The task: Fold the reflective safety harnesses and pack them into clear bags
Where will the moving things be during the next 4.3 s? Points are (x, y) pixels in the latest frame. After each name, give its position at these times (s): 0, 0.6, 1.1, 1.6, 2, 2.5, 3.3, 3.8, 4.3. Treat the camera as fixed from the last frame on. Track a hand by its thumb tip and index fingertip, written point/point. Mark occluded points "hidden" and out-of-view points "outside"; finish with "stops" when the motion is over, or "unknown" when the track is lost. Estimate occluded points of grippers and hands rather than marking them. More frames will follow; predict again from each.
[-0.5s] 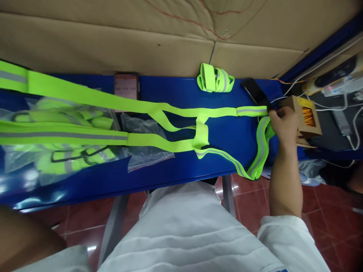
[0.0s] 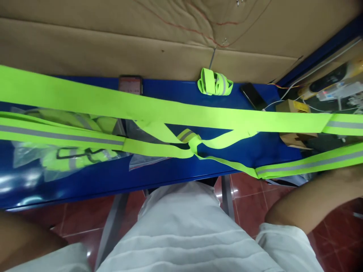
neon yellow reflective safety harness: (184, 131) (191, 135) (181, 135) (179, 133) (180, 135) (184, 140) (180, 142) (181, 141) (182, 139)

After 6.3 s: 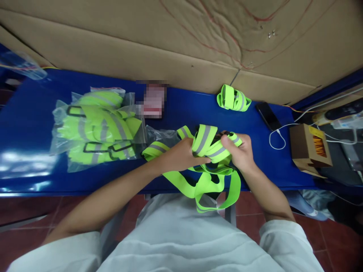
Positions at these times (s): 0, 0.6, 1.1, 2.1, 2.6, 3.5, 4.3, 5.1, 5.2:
neon yellow reflective safety harness: (208, 160) (209, 174) (208, 169) (211, 168) (225, 156) (201, 160) (205, 161) (198, 161) (201, 158)
left hand: (212, 160)/(211, 150) (224, 174)/(221, 160) (217, 165)/(217, 159) (228, 190)/(237, 188) (227, 180)/(220, 166) (211, 162)/(210, 172) (212, 176)/(212, 171) (210, 174)/(207, 168) (211, 171)/(208, 168)
right hand: (218, 138)/(218, 147) (223, 130)/(215, 128) (201, 166)/(212, 122) (220, 150)/(221, 142) (239, 150)/(235, 136) (201, 161)/(195, 138) (212, 140)/(204, 135) (200, 155)/(200, 138) (203, 150)/(205, 137)

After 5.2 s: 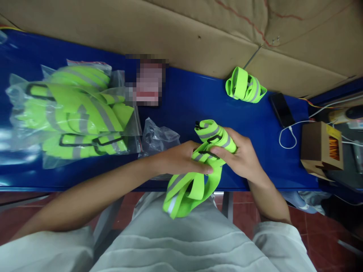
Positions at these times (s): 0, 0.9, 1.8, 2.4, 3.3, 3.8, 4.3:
neon yellow reflective safety harness: (204, 159) (217, 148) (215, 151) (213, 150) (250, 122) (240, 136) (224, 146)
left hand: (215, 175)/(211, 170) (211, 162)/(213, 152) (208, 159)/(212, 143) (202, 162)/(209, 154) (213, 149)/(217, 136) (205, 148)/(208, 99) (222, 182)/(229, 153)
right hand: (207, 150)/(209, 133) (226, 139)/(229, 120) (226, 135)/(224, 127) (229, 134)/(227, 131) (295, 98)/(272, 89) (268, 120)/(249, 116) (223, 158)/(235, 120)

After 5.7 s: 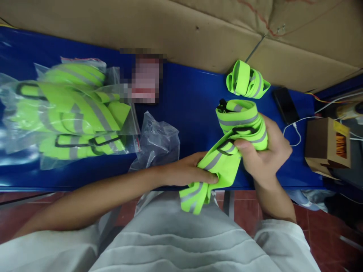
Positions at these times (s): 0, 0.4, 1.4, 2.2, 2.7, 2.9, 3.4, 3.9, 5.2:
neon yellow reflective safety harness: (233, 144) (222, 151) (205, 148) (222, 150) (219, 141) (219, 149) (213, 142) (206, 141) (216, 134)
left hand: (224, 184)/(222, 175) (217, 174)/(214, 166) (210, 175)/(201, 171) (214, 177)/(207, 184) (202, 155)/(201, 151) (197, 144)/(213, 123) (199, 140)/(193, 125) (213, 159)/(204, 111) (154, 174)/(180, 165)
right hand: (230, 142)/(246, 113) (242, 128)/(223, 138) (201, 165)/(207, 123) (239, 143)/(218, 128) (236, 136)/(213, 129) (234, 152)/(212, 132) (222, 156)/(215, 127) (212, 152)/(205, 128) (218, 131)/(213, 122)

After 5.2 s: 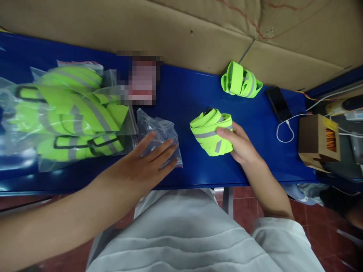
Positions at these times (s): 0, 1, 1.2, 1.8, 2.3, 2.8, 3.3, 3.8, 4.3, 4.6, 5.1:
neon yellow reflective safety harness: (212, 132) (209, 139) (208, 142) (210, 144) (203, 149) (204, 149) (211, 150) (215, 150) (207, 153) (203, 145) (199, 143)
clear zip bag: (159, 138) (174, 121) (172, 125) (173, 114) (170, 123) (169, 125) (175, 129) (179, 130) (173, 131) (168, 127) (168, 131)
left hand: (153, 172)/(179, 163) (183, 125)/(188, 117) (182, 125)/(190, 118) (191, 149)/(205, 130) (182, 140)/(201, 135) (190, 141)/(208, 129) (196, 144)/(212, 129) (202, 144)/(214, 127) (196, 144)/(212, 130) (192, 139)/(204, 123) (202, 146)/(207, 125)
right hand: (215, 129)/(209, 120) (207, 142)/(206, 124) (208, 143)/(204, 126) (204, 143)/(202, 128) (202, 151)/(201, 139) (202, 145)/(199, 137) (207, 140)/(211, 135) (209, 143)/(223, 133) (203, 146)/(210, 131) (206, 145)/(206, 137) (208, 150)/(209, 131)

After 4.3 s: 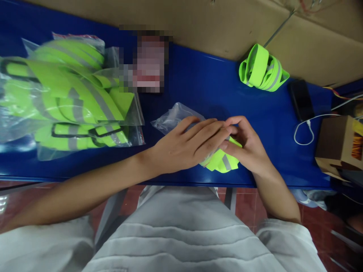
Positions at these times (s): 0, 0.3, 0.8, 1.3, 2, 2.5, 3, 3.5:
neon yellow reflective safety harness: (220, 153) (215, 143) (212, 141) (183, 143) (199, 146) (201, 150) (200, 152) (204, 152)
clear zip bag: (183, 125) (176, 119) (178, 124) (180, 141) (203, 141) (202, 142) (203, 144) (206, 144)
left hand: (207, 142)/(228, 127) (203, 135)/(219, 118) (215, 145)/(223, 121) (223, 174)/(240, 167) (206, 139)/(212, 126) (209, 121)/(207, 124) (209, 120)/(208, 123) (209, 122)/(212, 124)
right hand: (217, 145)/(225, 128) (219, 143)/(219, 134) (223, 151)/(225, 128) (205, 156)/(201, 140) (239, 174)/(227, 132) (228, 122)/(226, 124) (232, 128)/(236, 133) (232, 133)/(238, 134)

